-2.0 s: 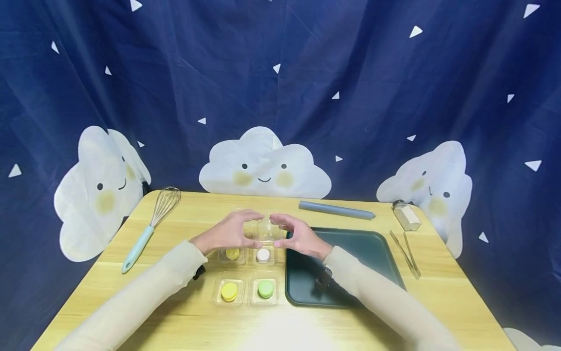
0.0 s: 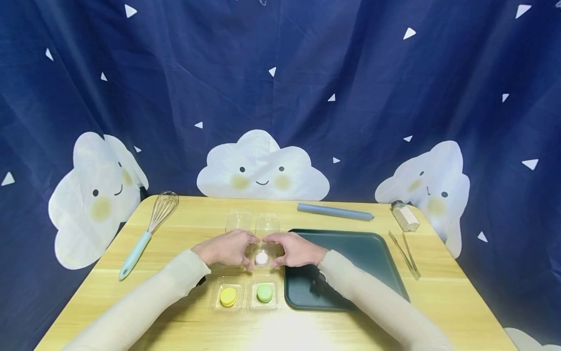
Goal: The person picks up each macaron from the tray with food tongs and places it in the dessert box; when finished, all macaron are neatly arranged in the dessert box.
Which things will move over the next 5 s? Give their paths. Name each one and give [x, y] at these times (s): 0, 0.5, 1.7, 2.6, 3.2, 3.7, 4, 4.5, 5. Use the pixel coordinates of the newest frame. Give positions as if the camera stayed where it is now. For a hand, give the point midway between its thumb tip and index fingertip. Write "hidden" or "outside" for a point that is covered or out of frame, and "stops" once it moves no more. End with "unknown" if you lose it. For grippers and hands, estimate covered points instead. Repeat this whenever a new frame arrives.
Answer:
clear plastic dessert box lid: [238, 221] [238, 221] [238, 221] [240, 218] [239, 219] [240, 213] [241, 205] [244, 194] [244, 208]
left hand: [256, 256] [257, 257] [243, 222] [231, 218] [233, 219] [233, 213] [235, 205] [228, 191] [236, 208]
right hand: [264, 253] [265, 254] [266, 230] [245, 217] [244, 220] [243, 213] [243, 203] [249, 196] [249, 213]

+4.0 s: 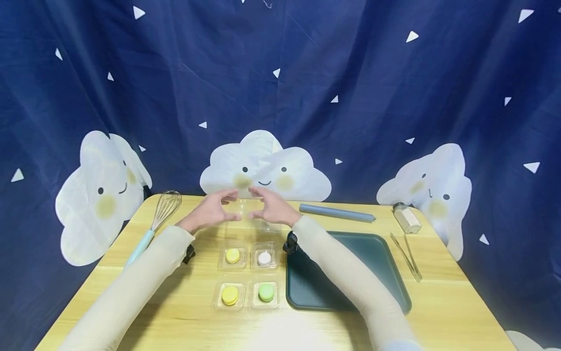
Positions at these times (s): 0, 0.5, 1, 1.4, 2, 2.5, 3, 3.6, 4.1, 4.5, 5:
clear plastic dessert box lid: [244, 205] [248, 193] [247, 207] [250, 217] [249, 210] [247, 231] [238, 257] [234, 286] [232, 290] stops
left hand: [238, 205] [231, 191] [239, 207] [239, 212] [240, 211] [238, 232] [230, 260] [226, 286] [226, 293] stops
right hand: [246, 202] [252, 195] [252, 212] [249, 216] [254, 205] [251, 228] [243, 258] [237, 285] [237, 293] stops

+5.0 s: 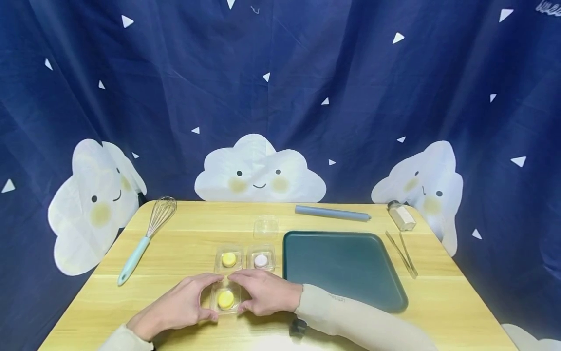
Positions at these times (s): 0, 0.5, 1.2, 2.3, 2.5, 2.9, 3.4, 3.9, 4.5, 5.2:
clear plastic dessert box lid: [265, 227] [265, 227] [265, 227] [265, 227] [265, 227] [265, 227] [265, 227] [265, 224] [267, 223] [268, 206]
left hand: [219, 299] [219, 302] [217, 299] [207, 229] [212, 211] [233, 200] [251, 211] [257, 223] [259, 223] [254, 195]
right hand: [229, 296] [224, 298] [225, 296] [250, 227] [260, 211] [275, 198] [277, 210] [272, 224] [270, 222] [274, 204]

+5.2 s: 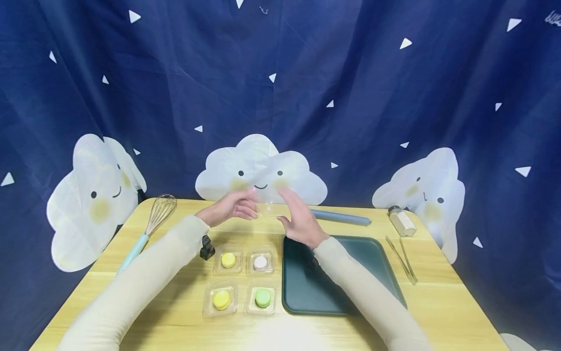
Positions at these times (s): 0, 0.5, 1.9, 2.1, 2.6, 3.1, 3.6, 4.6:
clear plastic dessert box lid: [271, 208] [266, 214] [267, 213] [267, 219] [266, 225] [265, 245] [262, 277] [263, 296]
left hand: [256, 196] [257, 207] [258, 213] [259, 219] [256, 223] [257, 243] [256, 276] [256, 294]
right hand: [276, 205] [271, 213] [270, 209] [271, 218] [270, 225] [267, 246] [263, 279] [263, 297]

